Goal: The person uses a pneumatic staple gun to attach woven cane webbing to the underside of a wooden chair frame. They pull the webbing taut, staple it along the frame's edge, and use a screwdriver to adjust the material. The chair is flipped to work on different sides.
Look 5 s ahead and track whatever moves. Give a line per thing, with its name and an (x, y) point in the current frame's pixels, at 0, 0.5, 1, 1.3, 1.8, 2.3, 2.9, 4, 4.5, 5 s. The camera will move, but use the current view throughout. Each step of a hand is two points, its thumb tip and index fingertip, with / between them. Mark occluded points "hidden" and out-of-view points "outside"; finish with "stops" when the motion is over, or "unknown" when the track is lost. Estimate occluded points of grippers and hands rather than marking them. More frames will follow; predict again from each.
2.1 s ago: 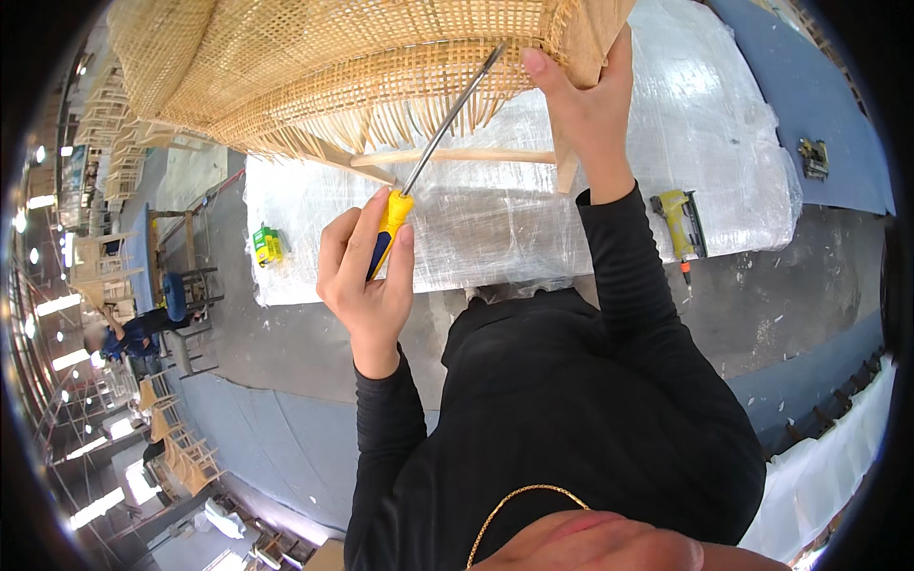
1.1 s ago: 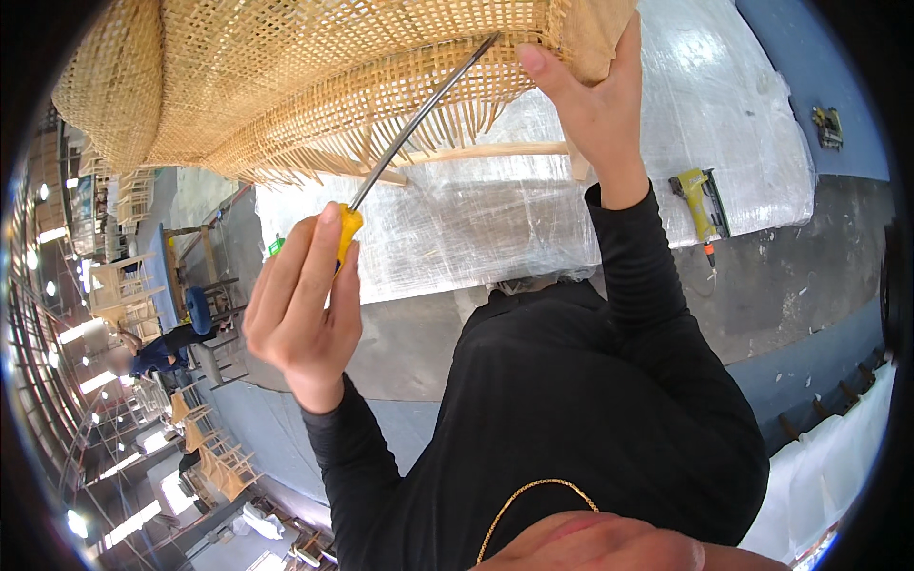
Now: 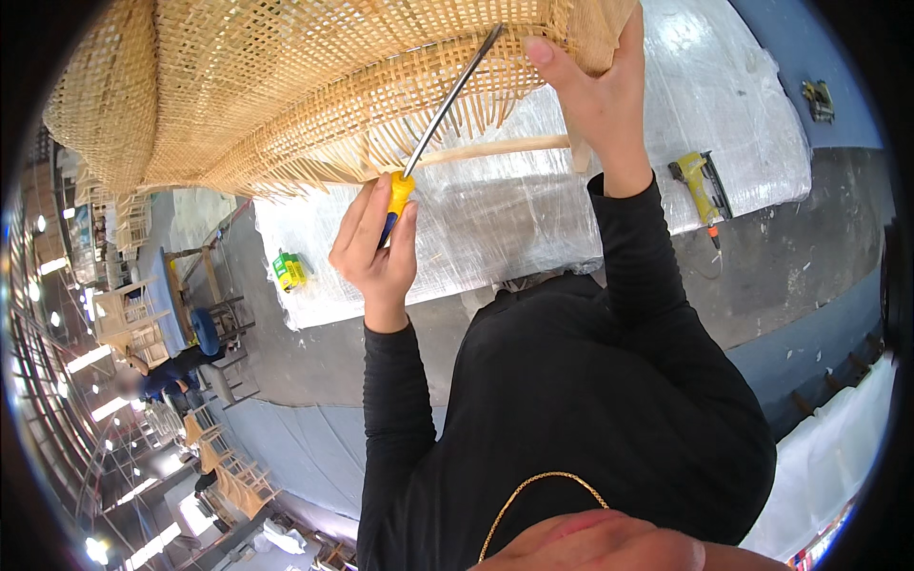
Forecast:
yellow-handled screwdriver: (404, 178) (416, 180) (415, 183) (468, 254) (372, 214) (351, 227) (373, 210) (361, 198) (375, 207) (428, 194)
left hand: (410, 202)/(381, 176) (411, 208)/(403, 171) (394, 164)/(440, 170) (468, 252)/(471, 247) (375, 246)/(346, 208) (352, 264)/(326, 214) (372, 241)/(349, 197) (361, 227)/(338, 188) (379, 235)/(355, 196) (435, 217)/(415, 187)
right hand: (516, 40)/outside (521, 41)/outside (533, 42)/outside (677, 125)/(686, 72) (558, 35)/outside (546, 32)/outside (541, 28)/outside (535, 32)/outside (549, 42)/outside (560, 46)/outside

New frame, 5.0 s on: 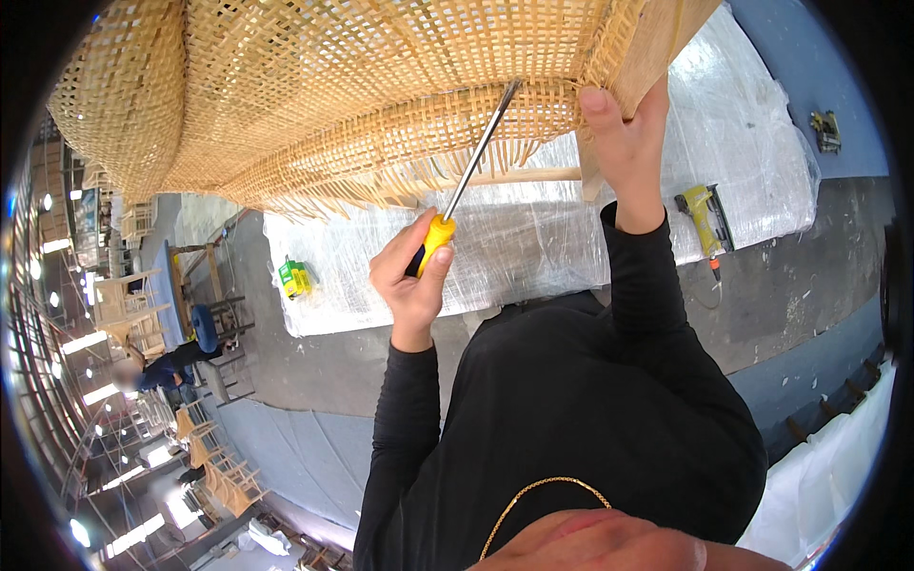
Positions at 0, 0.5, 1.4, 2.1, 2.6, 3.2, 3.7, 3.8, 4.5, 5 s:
yellow-handled screwdriver: (444, 223) (447, 223) (490, 270) (404, 299) (375, 320) (384, 298) (375, 292) (377, 290) (368, 236) (331, 256)
left hand: (450, 246)/(432, 215) (409, 238)/(457, 213) (489, 266)/(492, 266) (400, 325)/(386, 294) (374, 348)/(355, 319) (380, 318)/(369, 294) (371, 308)/(362, 284) (372, 308)/(365, 284) (357, 269)/(347, 233) (316, 301)/(303, 242)
right hand: (585, 94)/(616, 37) (586, 93)/(615, 40) (556, 120)/(582, 104) (546, 131)/(558, 106) (542, 89)/(558, 77) (556, 99)/(558, 80) (564, 107)/(581, 96) (606, 122)/(618, 115) (560, 69)/(611, 13) (556, 71)/(607, 10)

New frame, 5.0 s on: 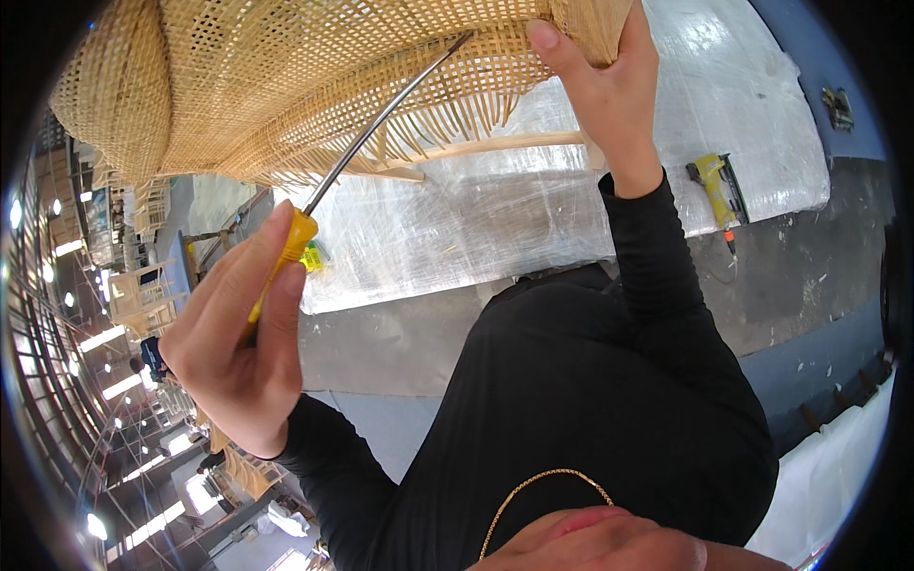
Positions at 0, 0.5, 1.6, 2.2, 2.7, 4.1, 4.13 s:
yellow-handled screwdriver: (304, 220) (358, 221) (405, 189) (409, 186) (513, 249) (311, 236) (319, 240)
left hand: (292, 266)/(275, 207) (346, 250)/(336, 216) (413, 204)/(381, 181) (383, 184)/(426, 204) (508, 245)/(501, 250) (301, 285)/(285, 221) (312, 283)/(296, 223)
right hand: (524, 21)/outside (517, 20)/outside (522, 28)/outside (525, 29)/outside (613, 22)/outside (574, 22)/outside (570, 23)/outside

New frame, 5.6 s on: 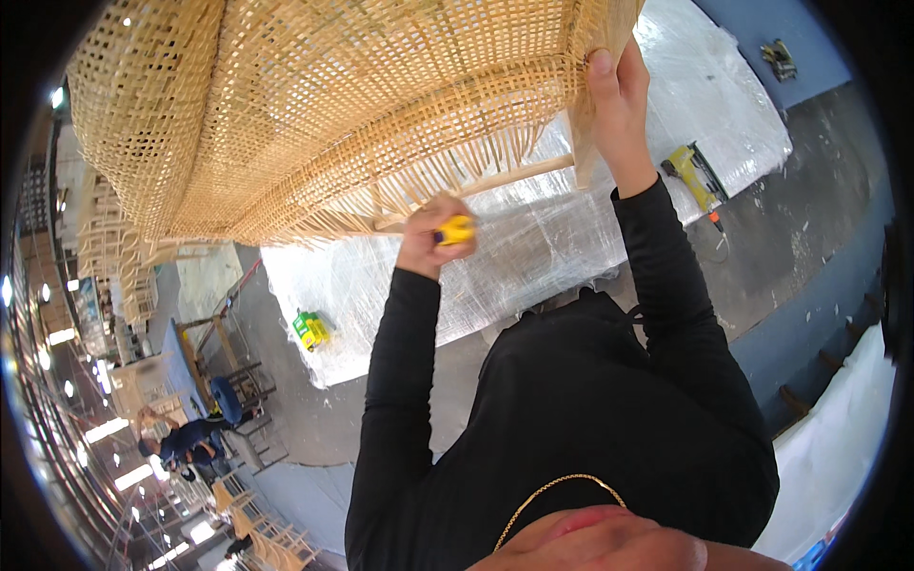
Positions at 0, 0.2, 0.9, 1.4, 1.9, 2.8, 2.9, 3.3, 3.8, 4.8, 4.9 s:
yellow-handled screwdriver: (461, 228) (547, 267) (401, 266) (354, 288) (339, 304) (426, 237) (428, 234) (439, 238) (468, 242) (446, 297) (450, 290)
left hand: (445, 210)/(469, 224) (538, 249)/(536, 255) (403, 310)/(375, 282) (352, 355)/(325, 303) (346, 355)/(306, 305) (433, 267)/(404, 244) (437, 263)/(407, 239) (407, 261)/(444, 239) (449, 231)/(484, 237) (442, 305)/(444, 299) (444, 300)/(444, 294)
right hand: (601, 58)/(588, 18) (617, 56)/(598, 18) (595, 55)/(586, 15) (605, 58)/(565, 6) (593, 70)/(585, 30) (604, 58)/(590, 19) (605, 57)/(590, 19) (608, 54)/outside (619, 95)/(653, 68) (510, 102)/(504, 131) (509, 101)/(504, 133)

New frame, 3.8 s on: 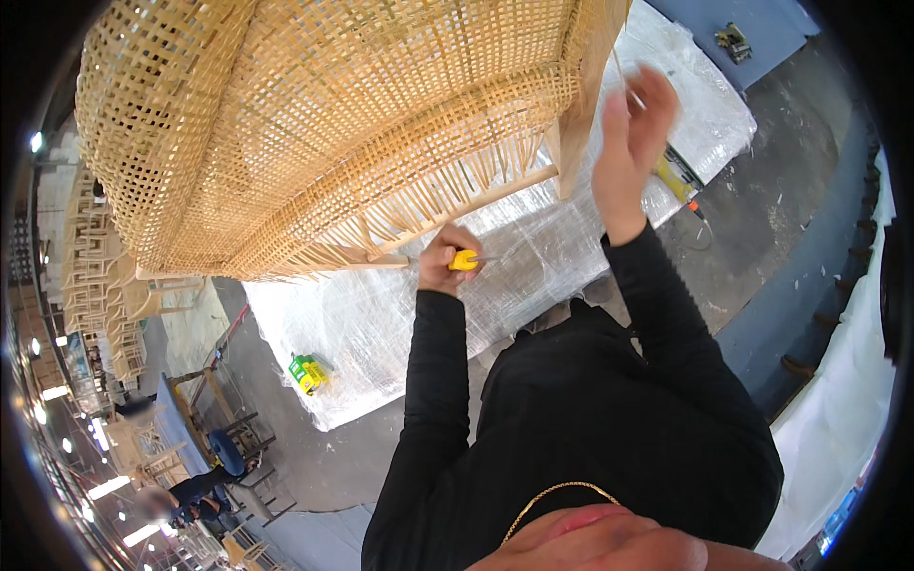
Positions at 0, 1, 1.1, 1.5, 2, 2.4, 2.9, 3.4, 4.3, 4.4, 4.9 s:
yellow-handled screwdriver: (467, 260) (443, 323) (445, 315) (442, 302) (436, 308) stops
yellow-green pneumatic staple gun: (676, 171) (676, 171) (676, 171) (676, 171) (676, 171) (676, 171) (661, 162) (687, 185) (622, 162) (625, 162) (612, 168)
woven cane webbing: (328, 128) (339, 132) (335, 132) (341, 125) (349, 115) (347, 132) (361, 136) (334, 158) (310, 173) (310, 172) (323, 146)
left hand: (445, 252)/(479, 255) (439, 331)/(440, 325) (440, 326)/(439, 320) (446, 311)/(430, 300) (474, 102)/(469, 84) (493, 96)/(454, 75) (505, 95)/(474, 70) (536, 89)/(523, 69) (543, 110)/(553, 78) (550, 110)/(559, 75) (543, 97)/(549, 60)
right hand: (603, 98)/(629, 69) (503, 113)/(498, 143) (502, 113)/(497, 145) (499, 107)/(496, 144) (495, 123)/(492, 155) (554, 166)/(540, 165) (660, 179)/(665, 158) (653, 186)/(641, 169) (583, 160)/(582, 148) (583, 157)/(582, 149) (576, 164)/(577, 146)

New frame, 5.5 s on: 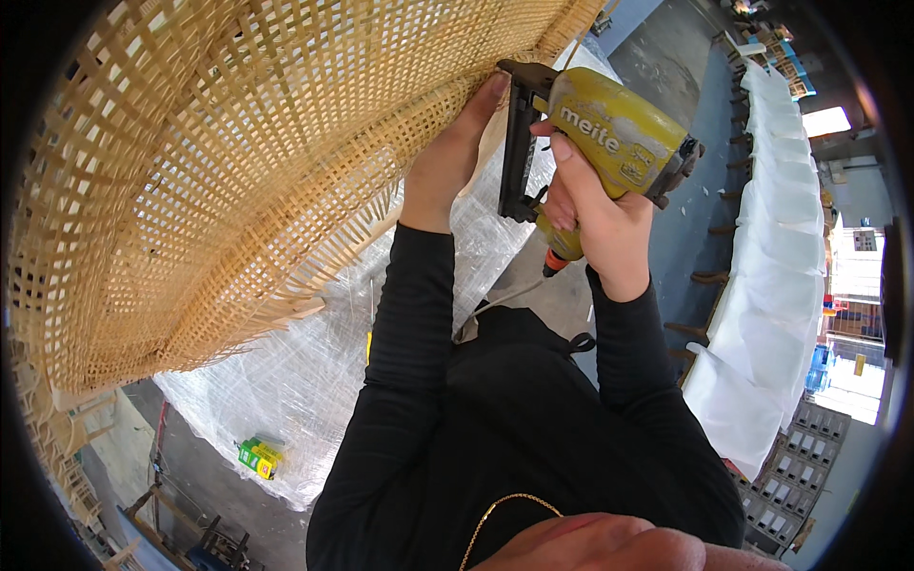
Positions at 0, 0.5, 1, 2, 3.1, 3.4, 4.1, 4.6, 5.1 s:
yellow-green pneumatic staple gun: (597, 138) (600, 145) (595, 147) (580, 141) (554, 136) (599, 178) (556, 147) (552, 149) (547, 205)
woven cane webbing: (257, 178) (262, 177) (258, 182) (250, 165) (258, 151) (255, 147) (232, 182) (230, 175) (259, 150)
left hand: (498, 85)/(497, 72) (501, 89)/(499, 77) (494, 97)/(500, 76) (477, 110)/(476, 77) (459, 101)/(454, 75) (483, 73)/(458, 55) (431, 103)/(418, 86) (441, 101)/(424, 82) (448, 207)/(436, 186)
right hand: (555, 146)/(541, 132) (552, 153)/(540, 134) (551, 149)/(535, 141) (541, 151)/(524, 138) (522, 171)/(515, 143) (589, 204)/(567, 176) (500, 187)/(512, 143) (504, 178)/(497, 147) (553, 219)/(545, 200)

